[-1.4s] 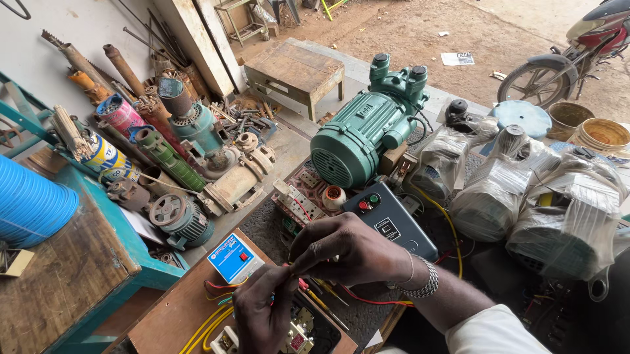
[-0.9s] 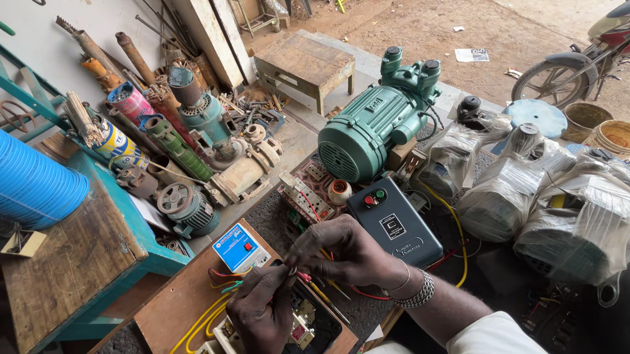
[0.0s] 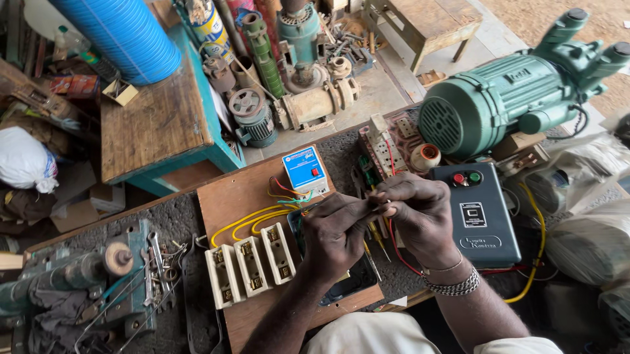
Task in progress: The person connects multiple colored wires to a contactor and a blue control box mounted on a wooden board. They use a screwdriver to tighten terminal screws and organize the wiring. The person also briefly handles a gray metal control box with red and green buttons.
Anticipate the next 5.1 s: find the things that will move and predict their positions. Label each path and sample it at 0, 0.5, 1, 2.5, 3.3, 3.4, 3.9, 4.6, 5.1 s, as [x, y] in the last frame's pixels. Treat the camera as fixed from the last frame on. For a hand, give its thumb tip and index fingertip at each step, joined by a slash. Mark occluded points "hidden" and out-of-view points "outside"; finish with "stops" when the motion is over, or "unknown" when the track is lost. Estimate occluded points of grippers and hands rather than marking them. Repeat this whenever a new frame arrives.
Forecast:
white wire: [385, 204] [371, 175] [336, 139] [302, 208] [276, 193] [271, 192] [271, 192] [270, 196] [289, 199]
left hand: [377, 211]/[380, 200] [342, 182]/[342, 172] [334, 193]/[336, 163] [294, 237]/[303, 224] [296, 236]/[300, 222] [296, 234]/[300, 220] [296, 232]/[297, 218] [298, 225]/[304, 224] [301, 221]/[295, 222]
right hand: [384, 211]/[382, 201] [353, 183]/[353, 181] [341, 118]/[339, 117] [316, 211]/[317, 211] [313, 206]/[311, 207] [307, 212]/[298, 215] [311, 208]/[308, 216] [313, 209]/[315, 207] [316, 194]/[304, 190]

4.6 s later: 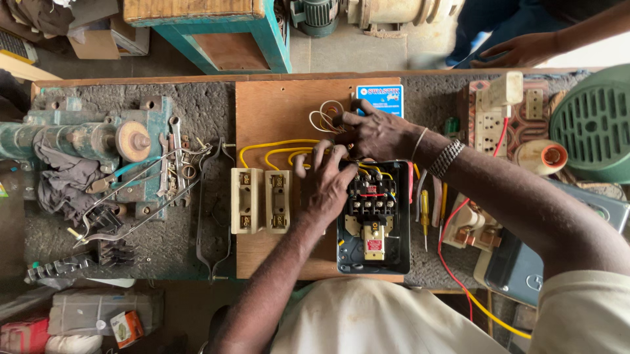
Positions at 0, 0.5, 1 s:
white wire: [324, 120] [351, 141] [350, 144]
left hand: [346, 170]/[352, 170] [355, 173]/[347, 172] [357, 182]/[352, 181]
right hand: [366, 153]/[369, 152] [390, 152]/[378, 142] [421, 214]/[425, 200]

